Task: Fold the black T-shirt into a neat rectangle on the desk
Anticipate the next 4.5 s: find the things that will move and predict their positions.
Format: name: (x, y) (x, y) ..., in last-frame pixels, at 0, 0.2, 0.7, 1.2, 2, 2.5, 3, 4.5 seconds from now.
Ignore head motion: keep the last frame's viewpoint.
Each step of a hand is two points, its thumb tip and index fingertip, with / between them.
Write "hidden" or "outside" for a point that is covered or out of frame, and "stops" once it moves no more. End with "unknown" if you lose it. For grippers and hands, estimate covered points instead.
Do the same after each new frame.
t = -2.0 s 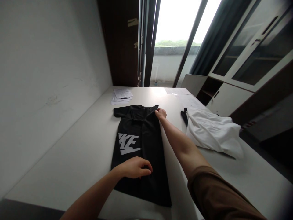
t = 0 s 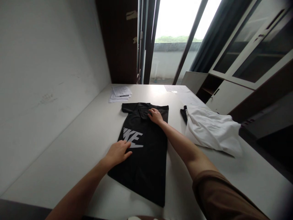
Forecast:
left hand: (131, 152)/(130, 148) (129, 148)/(127, 142) (124, 141)/(120, 137) (120, 138)/(121, 139) (128, 139)/(127, 142) (145, 150)/(145, 151) (147, 152)/(146, 154) (148, 172)/(143, 171)
right hand: (148, 114)/(149, 110) (142, 118)/(144, 114) (143, 113)/(144, 115) (130, 111)/(131, 109) (148, 100)/(146, 100) (163, 106)/(162, 105) (158, 108)/(159, 109) (151, 115)/(153, 111)

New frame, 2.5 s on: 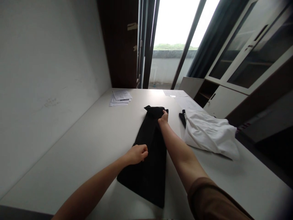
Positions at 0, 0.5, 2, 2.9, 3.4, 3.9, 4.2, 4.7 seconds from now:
left hand: (146, 153)/(146, 155) (148, 156)/(147, 157) (149, 176)/(145, 174) (140, 169)/(146, 173) (145, 174)/(141, 173) (148, 175)/(144, 174) (150, 173)/(141, 168) (151, 170)/(157, 170)
right hand: (163, 110)/(162, 109) (158, 113)/(159, 113) (151, 119)/(153, 116) (158, 114)/(159, 113) (156, 107)/(157, 106) unknown

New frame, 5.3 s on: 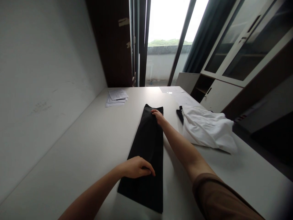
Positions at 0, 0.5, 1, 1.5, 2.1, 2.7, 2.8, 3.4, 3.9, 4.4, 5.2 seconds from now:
black T-shirt: (145, 150) (145, 150) (145, 150) (149, 148) (149, 148) (149, 148) (149, 148) (151, 148) (152, 149) (156, 172) (151, 150)
left hand: (150, 174)/(155, 176) (143, 180)/(152, 180) (147, 193)/(154, 192) (152, 169)/(156, 156) (168, 213)/(174, 181) (127, 159)/(138, 158) (129, 166)/(138, 162) (135, 180)/(148, 170) (138, 172)/(146, 169) (129, 203)/(123, 202) (149, 125)/(151, 127)
right hand: (153, 114)/(151, 112) (153, 113)/(152, 111) (153, 112)/(154, 109) (141, 124)/(141, 119) (147, 121)/(144, 119) (176, 174)/(167, 161) (176, 180)/(166, 168) (165, 174)/(154, 159) (164, 183)/(152, 177) (169, 202)/(167, 202) (163, 130)/(161, 130)

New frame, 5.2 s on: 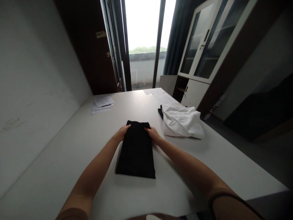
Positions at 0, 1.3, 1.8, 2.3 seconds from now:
black T-shirt: (137, 149) (139, 147) (139, 144) (141, 142)
left hand: (132, 125)/(134, 127) (132, 133)/(133, 126) (127, 130)/(129, 125) (129, 129)/(129, 122)
right hand: (144, 128)/(143, 128) (145, 129)/(147, 127) (145, 126)/(144, 121) (143, 129)/(141, 122)

